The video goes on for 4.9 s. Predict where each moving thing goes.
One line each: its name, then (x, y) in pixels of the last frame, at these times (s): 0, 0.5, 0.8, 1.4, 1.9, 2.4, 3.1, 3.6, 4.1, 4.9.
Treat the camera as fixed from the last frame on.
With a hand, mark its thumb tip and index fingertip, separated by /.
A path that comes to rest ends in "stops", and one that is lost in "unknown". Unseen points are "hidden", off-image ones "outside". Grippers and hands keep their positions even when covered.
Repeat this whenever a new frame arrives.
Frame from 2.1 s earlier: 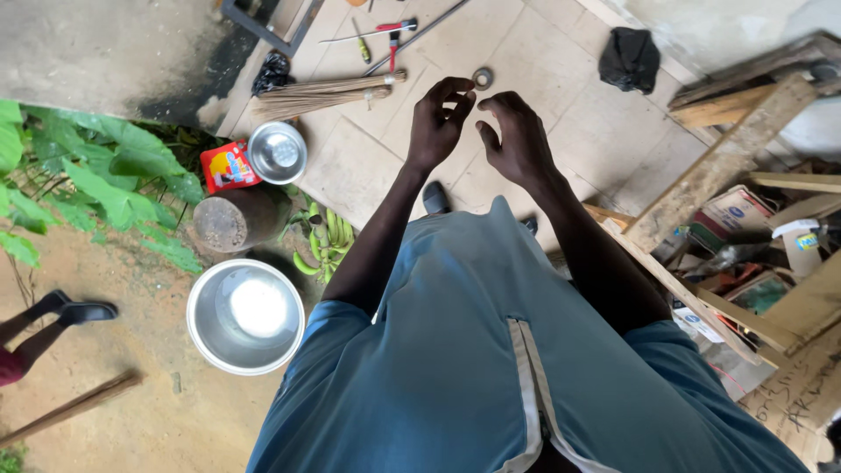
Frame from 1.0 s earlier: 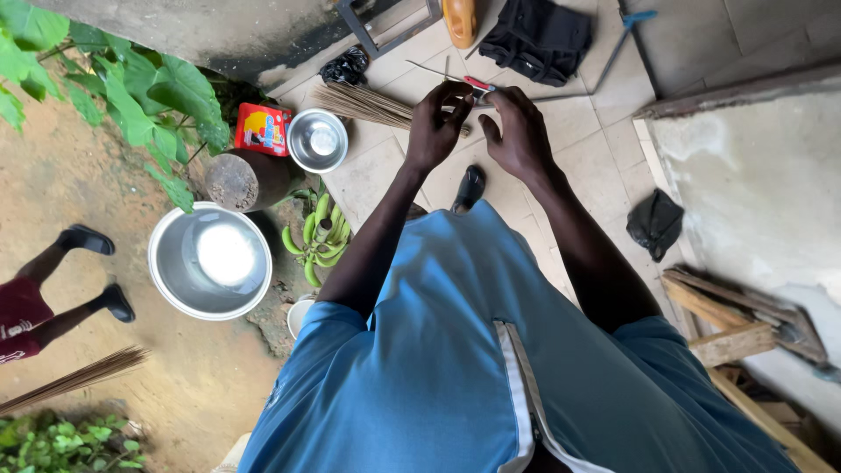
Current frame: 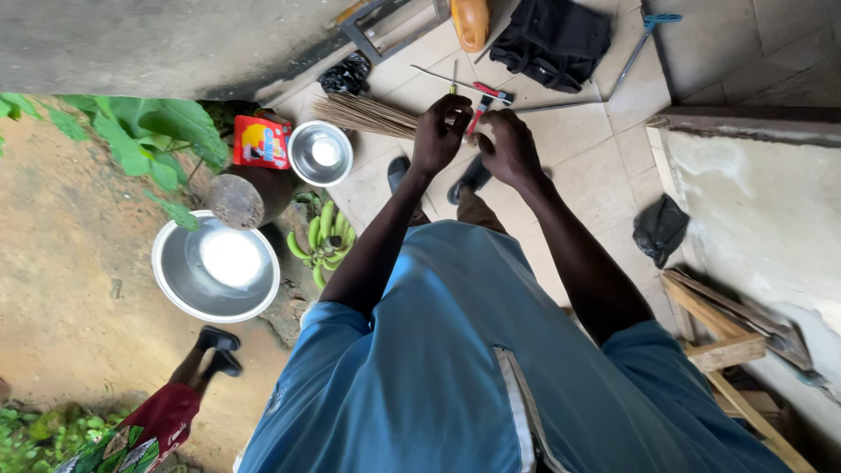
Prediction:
orange plastic jerrycan: (470, 22) (470, 22) (470, 22) (475, 38) (477, 44) (463, 53) (492, 52) (520, 51) (594, 136) (600, 333)
left hand: (468, 111)/(468, 102) (484, 100)/(479, 92) (468, 93)/(466, 82) (463, 80)/(460, 73) (456, 81)/(454, 75) (452, 89)/(452, 82) (447, 90)/(447, 82) (473, 108)/(473, 100) (538, 159)/(542, 148) (571, 302)/(577, 293)
right hand: (478, 138)/(484, 118) (490, 100)/(495, 86) (481, 77)/(488, 70) (470, 53)/(487, 32) (470, 44)/(481, 41) (463, 71)/(472, 59) unknown

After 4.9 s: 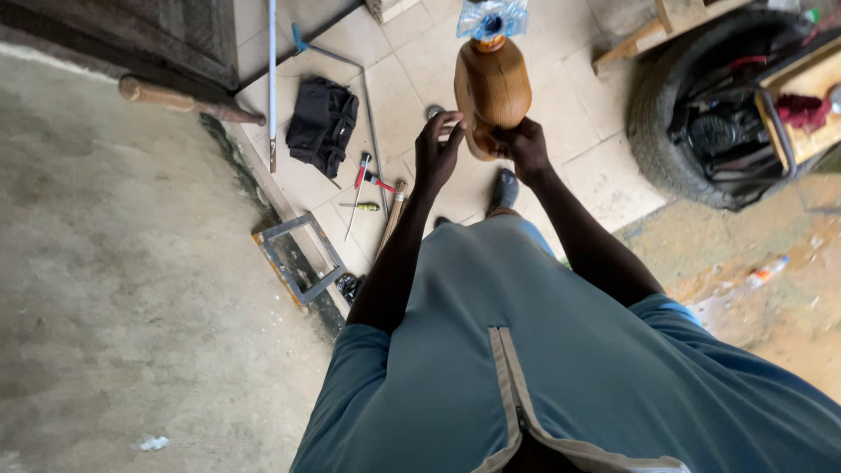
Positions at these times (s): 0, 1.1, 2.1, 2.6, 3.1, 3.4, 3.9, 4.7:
orange plastic jerrycan: (493, 89) outside outside outside outside outside outside outside
left hand: (464, 124)/(459, 116) outside outside outside outside outside outside outside
right hand: (494, 130)/(492, 121) (670, 29)/(672, 13) outside unknown

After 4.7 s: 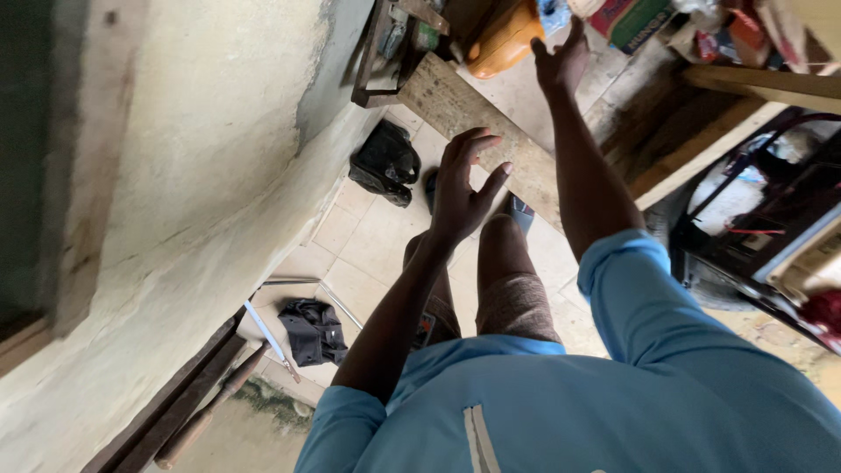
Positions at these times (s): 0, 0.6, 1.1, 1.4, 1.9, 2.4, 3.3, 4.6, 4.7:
left hand: (507, 168)/(498, 138) (520, 268)/(501, 242) (501, 401)/(475, 385) outside/(463, 457) outside (539, 472)/(521, 462) (483, 370)/(468, 370) (474, 359)/(457, 358) (475, 358)/(458, 357)
right hand: (532, 38)/(572, 9) (506, 253)/(518, 218) (517, 392)/(520, 366) outside outside outside (479, 389)/(468, 381) (475, 370)/(464, 354) (476, 369)/(465, 353)

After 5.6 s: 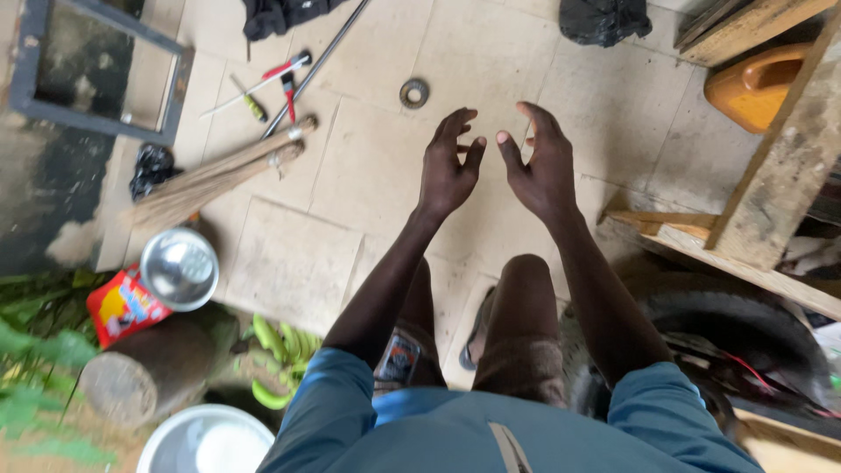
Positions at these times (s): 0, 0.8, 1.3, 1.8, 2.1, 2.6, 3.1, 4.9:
bent metal mop pole with blue ends: (335, 42) (335, 42) (335, 42) (335, 42) (335, 42) (335, 42) (335, 42) (297, 96)
left hand: (482, 141)/(472, 110) (388, 218)/(339, 151) (94, 211)/(51, 156) outside outside outside outside (289, 62)/(283, 57)
right hand: (500, 134)/(520, 104) (374, 219)/(402, 107) (43, 231)/(37, 148) outside outside outside outside (341, 76)/(348, 82)

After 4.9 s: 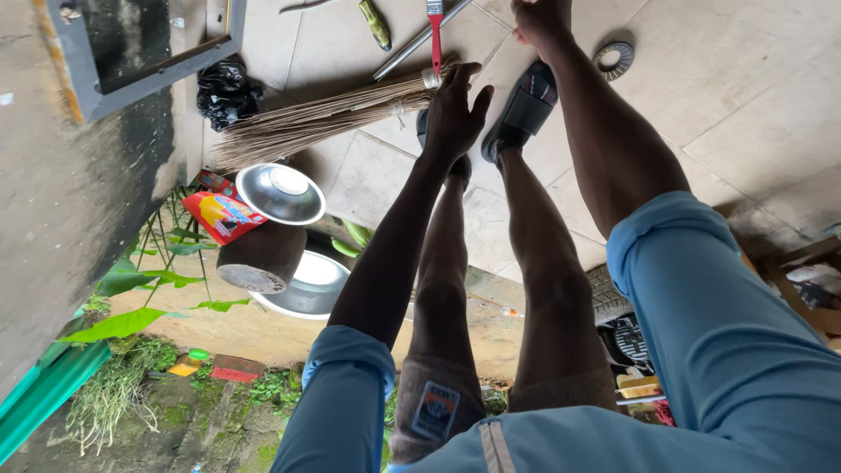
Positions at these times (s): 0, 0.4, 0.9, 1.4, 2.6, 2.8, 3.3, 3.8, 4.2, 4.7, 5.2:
bent metal mop pole with blue ends: (440, 24) (448, 19) (457, 13) (468, 6) outside hidden outside outside outside outside outside
left hand: (490, 92)/(478, 68) (470, 83)/(459, 59) (468, 95)/(458, 72) (477, 111)/(466, 87) outside outside outside outside outside outside outside

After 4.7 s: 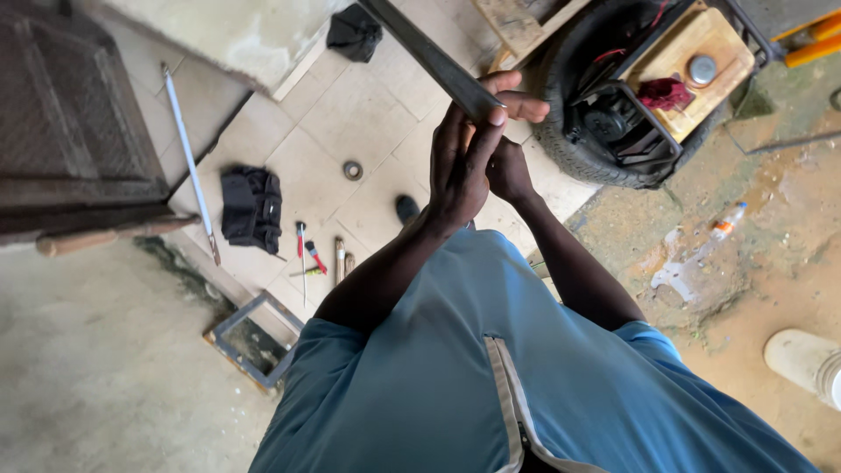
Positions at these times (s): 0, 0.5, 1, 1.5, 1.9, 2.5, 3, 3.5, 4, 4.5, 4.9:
bent metal mop pole with blue ends: (484, 108) outside outside outside outside outside outside outside outside outside outside
left hand: (496, 114)/(511, 76) outside outside outside outside outside outside outside outside outside outside
right hand: (476, 155)/(472, 142) (548, 63)/(559, 47) outside outside outside outside outside outside outside outside outside

